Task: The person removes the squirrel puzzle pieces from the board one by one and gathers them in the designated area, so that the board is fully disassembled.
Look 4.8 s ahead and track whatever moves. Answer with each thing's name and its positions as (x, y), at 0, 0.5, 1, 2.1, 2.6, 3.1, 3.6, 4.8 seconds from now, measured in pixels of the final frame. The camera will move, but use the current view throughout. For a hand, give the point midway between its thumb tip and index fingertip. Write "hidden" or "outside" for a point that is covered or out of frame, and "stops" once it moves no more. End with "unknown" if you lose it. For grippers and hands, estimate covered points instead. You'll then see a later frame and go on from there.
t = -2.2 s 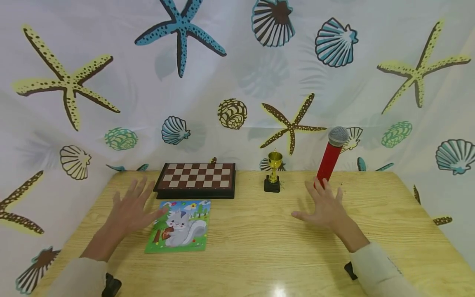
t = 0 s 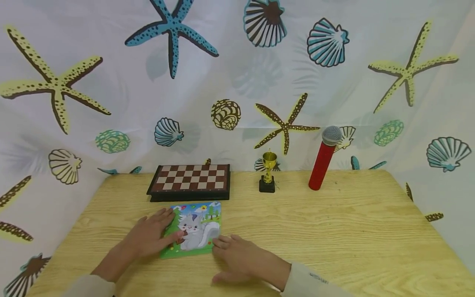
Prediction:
squirrel puzzle board: (192, 229) (218, 231) (241, 231) (247, 232) stops
puzzle piece with yellow flower and small trees: hidden hidden hidden (260, 216) (260, 217) (260, 217) (260, 216) (307, 210)
left hand: (173, 215) (194, 216) (212, 218) (238, 225) unknown
right hand: (203, 251) (227, 253) (249, 253) (249, 207) (246, 205) (246, 205) (246, 204) (289, 196)

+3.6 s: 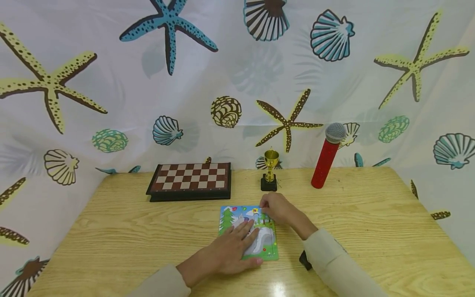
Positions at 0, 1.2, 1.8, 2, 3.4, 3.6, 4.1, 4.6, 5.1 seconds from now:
puzzle piece with yellow flower and small trees: (262, 215) (309, 210) (333, 211) (335, 212) stops
blue sky puzzle piece: hidden hidden hidden hidden (247, 215) (247, 215) (247, 215) (247, 214) (260, 212)
right hand: (247, 203) (292, 195) (310, 198) (313, 198) (242, 202) (239, 204) (238, 205) (238, 203) (250, 201)

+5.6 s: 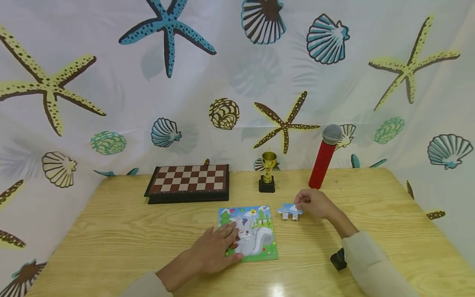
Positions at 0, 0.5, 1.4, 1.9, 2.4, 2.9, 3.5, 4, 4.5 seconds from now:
blue sky puzzle piece: (290, 211) (307, 213) (312, 213) stops
puzzle piece with green treetop: hidden hidden hidden (229, 219) (229, 219) (228, 219) (229, 218) (251, 212) (277, 210)
right hand: (278, 199) (293, 201) (278, 200) (242, 205) (226, 209) (223, 207) (224, 204) (243, 199) (266, 196)

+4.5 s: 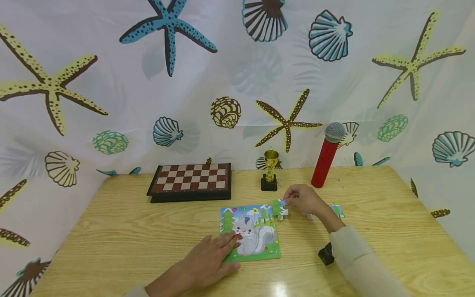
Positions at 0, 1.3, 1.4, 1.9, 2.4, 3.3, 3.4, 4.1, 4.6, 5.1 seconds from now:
puzzle piece with green treetop: (279, 209) hidden hidden hidden hidden hidden hidden (292, 213) stops
puzzle piece with squirrel tail: hidden (264, 231) (264, 231) (264, 231) (264, 230) (278, 227) (285, 227) (323, 227) (341, 234) (344, 234)
right hand: (268, 195) (263, 208) (260, 209) (252, 215) (252, 214) (268, 210) (273, 209) (307, 211) (323, 217) (324, 216)

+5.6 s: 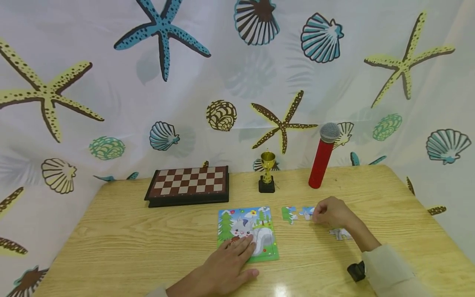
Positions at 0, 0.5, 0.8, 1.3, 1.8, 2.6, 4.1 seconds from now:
puzzle piece with squirrel ear and body: hidden (248, 232) (248, 232) (248, 232) (247, 230) (268, 231) (318, 235)
right hand: (294, 212) (254, 217) (242, 217) (233, 216) (232, 215) (253, 210) (294, 214)

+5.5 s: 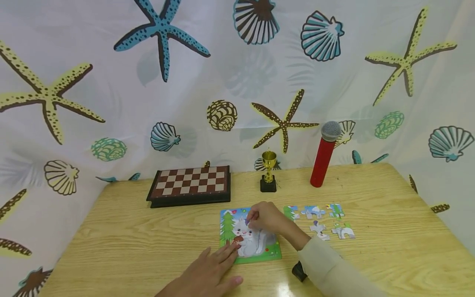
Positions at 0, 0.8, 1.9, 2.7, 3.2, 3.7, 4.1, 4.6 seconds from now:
puzzle piece with squirrel cheek and greenery: (233, 232) (233, 232) (261, 228) (296, 232) (297, 233) hidden hidden hidden
right hand: (236, 217) (225, 220) (251, 214) (281, 217) (279, 217) (259, 224) (252, 228) (251, 228)

